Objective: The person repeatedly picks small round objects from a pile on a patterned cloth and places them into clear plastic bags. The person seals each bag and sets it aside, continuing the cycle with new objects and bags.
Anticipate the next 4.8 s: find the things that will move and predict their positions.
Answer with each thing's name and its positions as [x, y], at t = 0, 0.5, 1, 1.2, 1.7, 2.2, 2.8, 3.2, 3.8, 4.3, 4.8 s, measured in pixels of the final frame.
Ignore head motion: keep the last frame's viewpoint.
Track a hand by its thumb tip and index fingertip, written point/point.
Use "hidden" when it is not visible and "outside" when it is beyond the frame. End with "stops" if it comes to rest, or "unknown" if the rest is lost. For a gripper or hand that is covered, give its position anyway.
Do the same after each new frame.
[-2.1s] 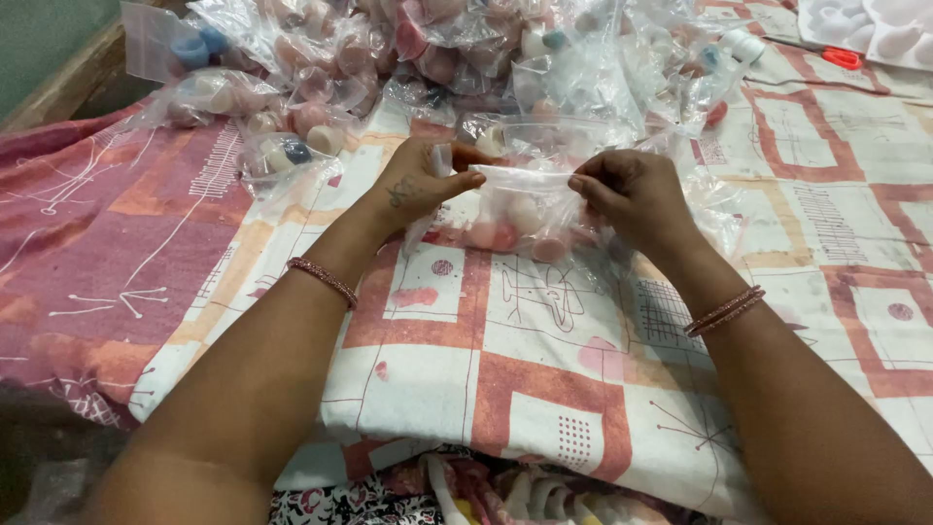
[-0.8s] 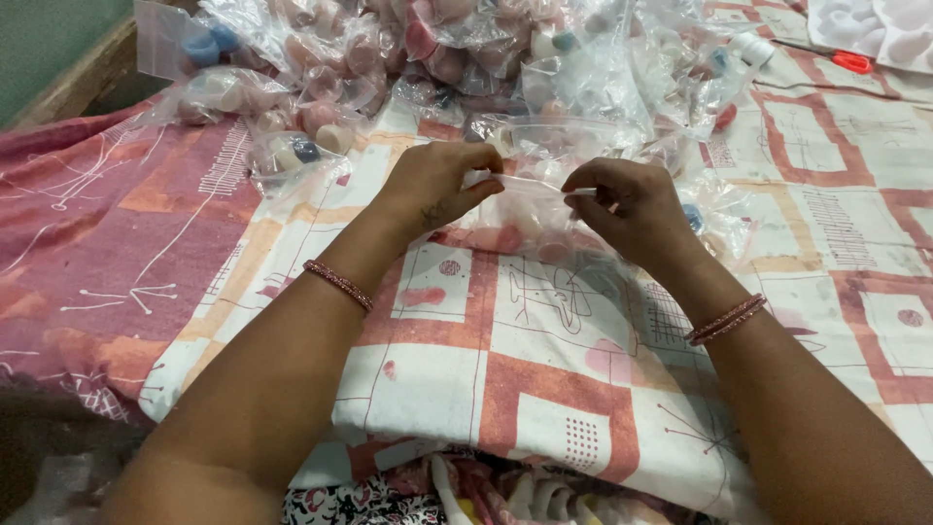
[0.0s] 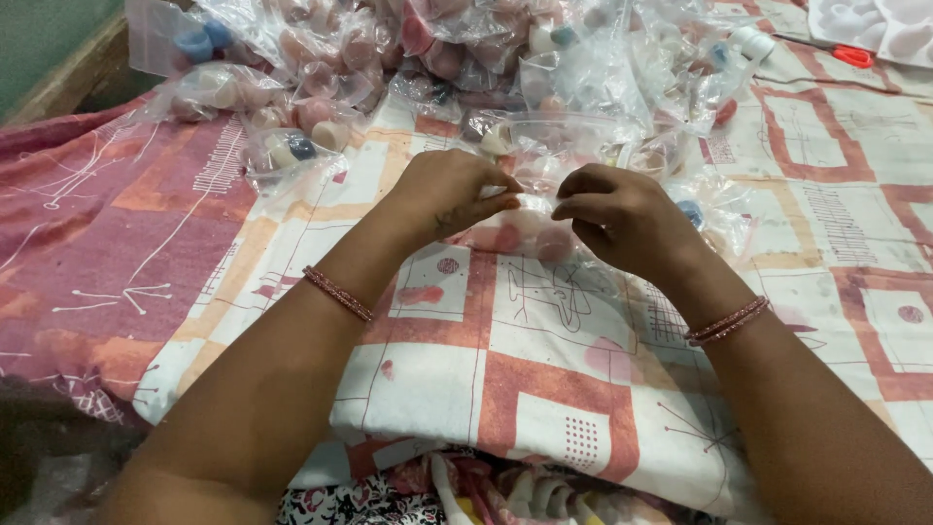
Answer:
clear zip bag of pink and white candles: [531, 226] [371, 197] outside [66, 482] hidden hidden hidden hidden hidden hidden hidden
clear zip bag: [561, 146] [561, 146] [561, 146] [561, 146] [561, 146] [568, 178] [544, 184] [580, 201] [573, 216] [540, 202] [531, 203]
left hand: [518, 206]/[513, 194] [332, 192]/[318, 179] outside [15, 489]/outside [276, 229]/[270, 197] [510, 214]/[517, 191] [490, 228]/[510, 163] [551, 208]/[535, 187] [529, 200]/[532, 186] [521, 143]/[520, 139] [487, 156]/[502, 153]
right hand: [572, 218]/[560, 213] [557, 236]/[546, 177] [549, 224]/[541, 173] [554, 225]/[546, 173] [543, 244]/[524, 185] [623, 167]/[620, 145] [585, 180]/[590, 172] [618, 140]/[634, 144] [635, 158]/[627, 157] [602, 192]/[593, 181] [589, 197]/[586, 187]

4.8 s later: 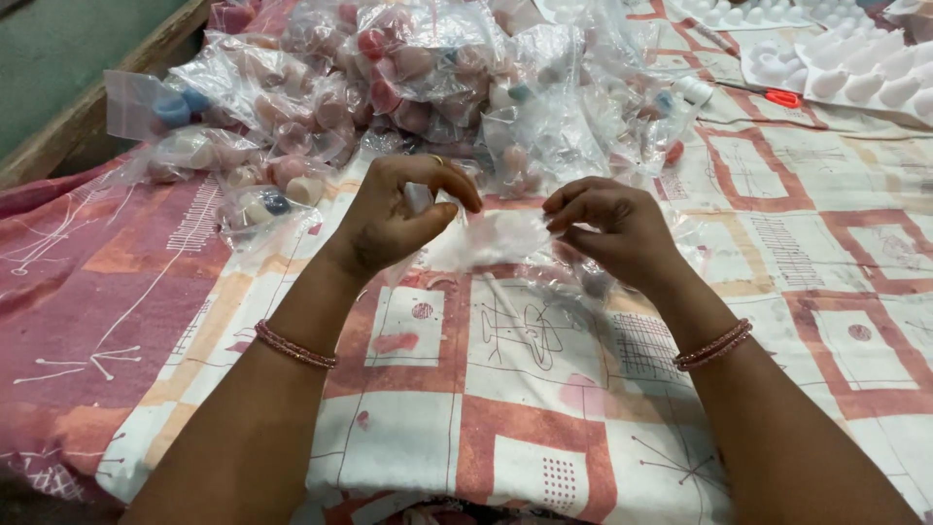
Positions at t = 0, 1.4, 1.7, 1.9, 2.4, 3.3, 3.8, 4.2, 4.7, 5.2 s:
empty clear plastic bag: [430, 241] [414, 230] [386, 214] [407, 210] [414, 228] [366, 205] [342, 207] [254, 172] [305, 175] [357, 209]
clear zip bag: [503, 241] [492, 175] [496, 247] [502, 236] [478, 196] [408, 144] [335, 148] [230, 122] [310, 114] [370, 140]
round pink candle: hidden hidden [445, 287] [369, 366] [369, 366] [369, 366] [421, 326] [464, 315] stops
round white candle: hidden hidden [557, 250] [566, 253] [505, 215] [437, 296] stops
small reddish-brown candle: hidden hidden [508, 275] [514, 275] [487, 277] [465, 269] stops
round peach candle: hidden [535, 218] [527, 265] [532, 262] [483, 252] [447, 228] [427, 215] [437, 214] [444, 261] [444, 261]
left hand: [454, 202]/[468, 199] [422, 144]/[426, 138] [393, 135]/[393, 134] [442, 149]/[436, 144] [459, 154]/[465, 169] [352, 106]/[362, 103] [309, 107]/[321, 115] [158, 81]/[166, 78] [332, 109]/[279, 102] [356, 144]/[347, 107]
right hand: [558, 235]/[553, 225] [568, 208]/[557, 179] [549, 210]/[538, 187] [563, 196]/[556, 173] [553, 202]/[559, 151] [491, 258]/[488, 206] [462, 340]/[443, 312] [442, 244]/[433, 216] [475, 148]/[478, 147] [478, 170]/[484, 169]

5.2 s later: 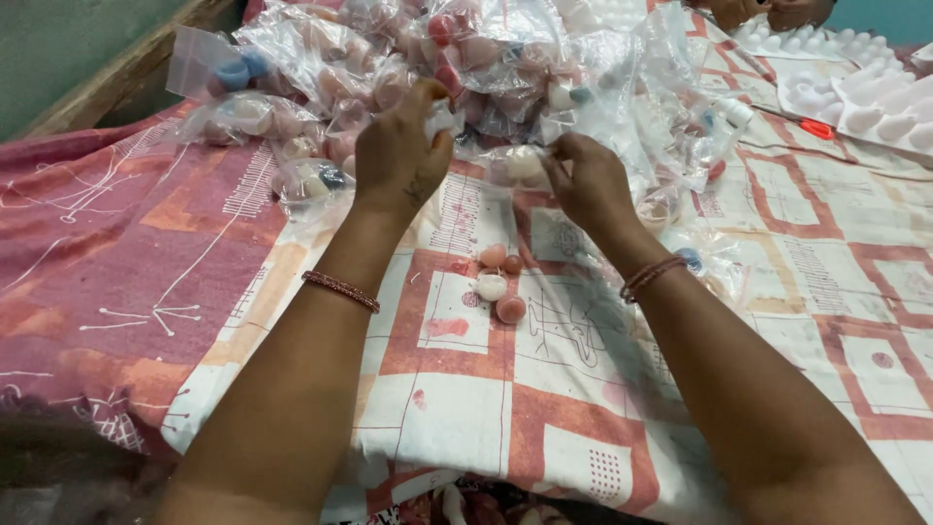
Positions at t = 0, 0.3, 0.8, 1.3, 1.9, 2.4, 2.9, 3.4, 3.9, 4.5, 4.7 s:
empty clear plastic bag: [433, 190] [461, 233] [407, 195] [425, 196] [436, 175] [454, 209] [470, 245] [440, 185] [542, 124] [545, 206] [543, 199]
clear zip bag: [442, 124] [497, 167] [408, 112] [434, 126] [447, 141] [467, 153] [482, 224] [452, 127] [540, 117] [550, 170] [553, 185]
small clear bag of cream and mauve candles: [518, 166] [567, 226] [641, 258] [659, 226] [648, 230] [648, 230] [648, 230] [648, 230] hidden hidden hidden
clear zip bag: [595, 117] [595, 117] [595, 117] [595, 117] [595, 117] [625, 107] [561, 120] [556, 140] [588, 205] [614, 210] [611, 196]
round mauve candle: hidden hidden [577, 160] [577, 160] [577, 160] [595, 164] [549, 177] [508, 165] [544, 248] [584, 248] [583, 232]
left hand: [442, 127]/[440, 89] [497, 182]/[507, 152] [425, 109]/[404, 83] [447, 133]/[435, 96] [455, 151]/[446, 123] [498, 152]/[474, 152] [514, 148]/[538, 171] [489, 119]/[481, 120] [567, 187]/[575, 198] [596, 233]/[575, 183] [593, 190]/[576, 172]
right hand: [543, 166]/[547, 165] [597, 183]/[597, 188] [649, 203]/[660, 198] [675, 207]/[686, 208] [657, 180]/[672, 164] [679, 124]/[681, 79] [643, 113]/outside [651, 219]/[632, 217] [630, 218]/[649, 156] [652, 202]/[655, 188] [644, 207]/[654, 175]

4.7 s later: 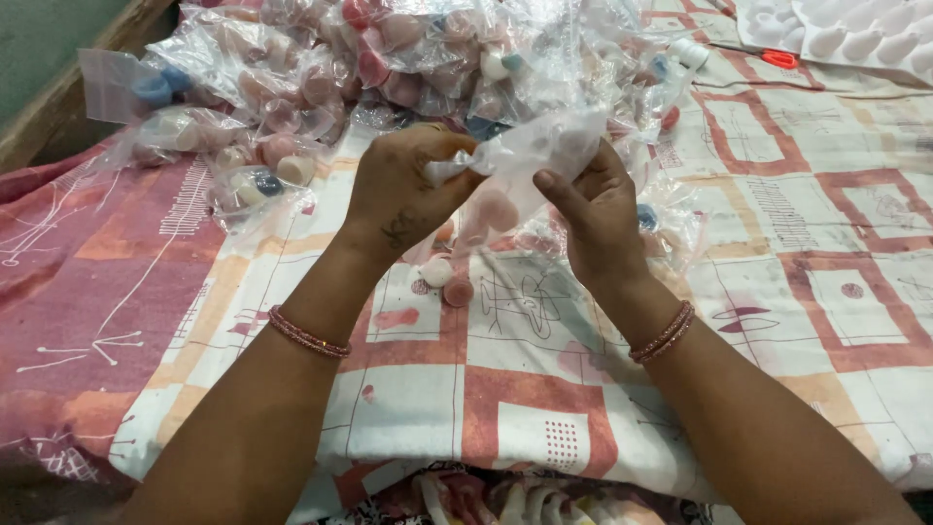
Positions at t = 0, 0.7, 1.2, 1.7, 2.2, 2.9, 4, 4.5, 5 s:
empty clear plastic bag: [445, 182] [424, 197] [459, 219] [467, 263] [449, 204] [391, 167] [387, 239] [384, 243] [387, 227]
clear zip bag: [452, 166] [418, 138] [460, 196] [470, 241] [450, 175] [378, 137] [389, 224] [391, 231] hidden
clear zip bag: [525, 168] [512, 138] [613, 132] [515, 169] [436, 132] [359, 100] hidden hidden hidden
clear zip bag: hidden hidden hidden hidden hidden [540, 99] [502, 201] [507, 214] [475, 200]
round mauve candle: [496, 210] [460, 271] stops
large cream candle: hidden hidden hidden hidden hidden hidden hidden [450, 184] [459, 206]
round dusty pink candle: hidden hidden hidden hidden hidden hidden hidden [496, 160] [490, 236]
left hand: [491, 166]/[476, 149] [450, 122]/[437, 124] [412, 102]/[470, 112] [511, 198]/[501, 128] [414, 123]/[425, 118] [356, 97]/[345, 88] [423, 178]/[434, 165] [414, 175]/[441, 167] [417, 132]/[424, 136]
right hand: [544, 176]/[553, 141] [527, 190]/[549, 136] [595, 152]/[608, 131] [503, 209]/[502, 192] [451, 270]/[480, 185] [468, 215]/[470, 182] [511, 159]/[488, 118] [550, 153]/[516, 107] [535, 161]/[521, 106]

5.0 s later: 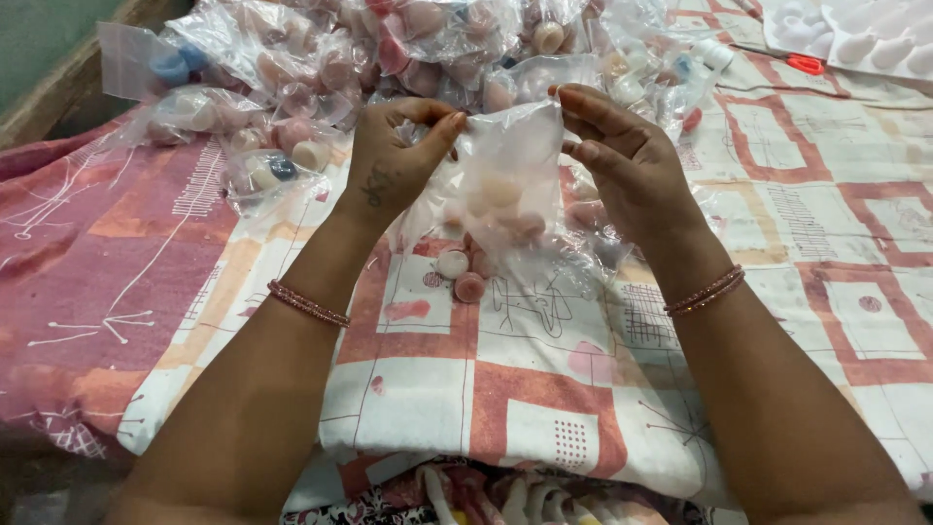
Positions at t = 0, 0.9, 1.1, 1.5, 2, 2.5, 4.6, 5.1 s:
empty clear plastic bag: [423, 211] [496, 185] [450, 198] [436, 182] [403, 88] [488, 150] hidden hidden
clear zip bag: hidden hidden [458, 169] [437, 146] [401, 66] [496, 122] hidden hidden
clear zip bag: hidden hidden [466, 126] [410, 72] [407, 51] [503, 115] [522, 136] [532, 126]
clear zip bag: [510, 190] [525, 171] [496, 105] [466, 132] [588, 99] [567, 87] [545, 149] [552, 143]
large cream candle: [496, 194] hidden hidden hidden [452, 221] stops
round dusty pink candle: [528, 225] [504, 230] stops
left hand: [460, 117]/[465, 122] [531, 203]/[519, 134] [459, 116]/[457, 126] [397, 79]/[423, 58] [396, 76]/[393, 70] [526, 161]/[499, 124] unknown
right hand: [580, 151]/[567, 95] [517, 193]/[515, 169] [553, 152]/[536, 115] [497, 201]/[508, 122] [587, 133]/[568, 121] [501, 194]/[515, 157] [537, 179]/[551, 150] [540, 174]/[555, 145]

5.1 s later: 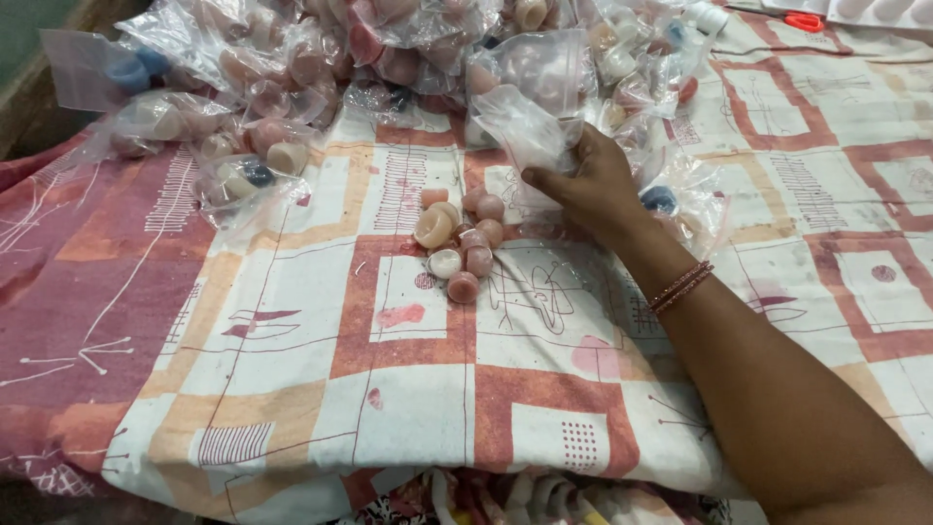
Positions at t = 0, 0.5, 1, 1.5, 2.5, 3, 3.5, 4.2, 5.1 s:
clear zip bag: [513, 124] [495, 154] [419, 124] [428, 239] [342, 200] [380, 161] [428, 263] [323, 156] [269, 204]
clear zip bag: [536, 139] [525, 132] [503, 138] [500, 196] [459, 145] [480, 174] [478, 222] [416, 181] [294, 225]
right hand: [525, 174]/[539, 142] [513, 183]/[513, 143] [507, 191]/[500, 160] [524, 179]/[455, 224] [539, 144]/[535, 144] [547, 136]/[540, 133] [502, 176]/[510, 163] [497, 187]/[488, 179] [466, 217]/[460, 197]

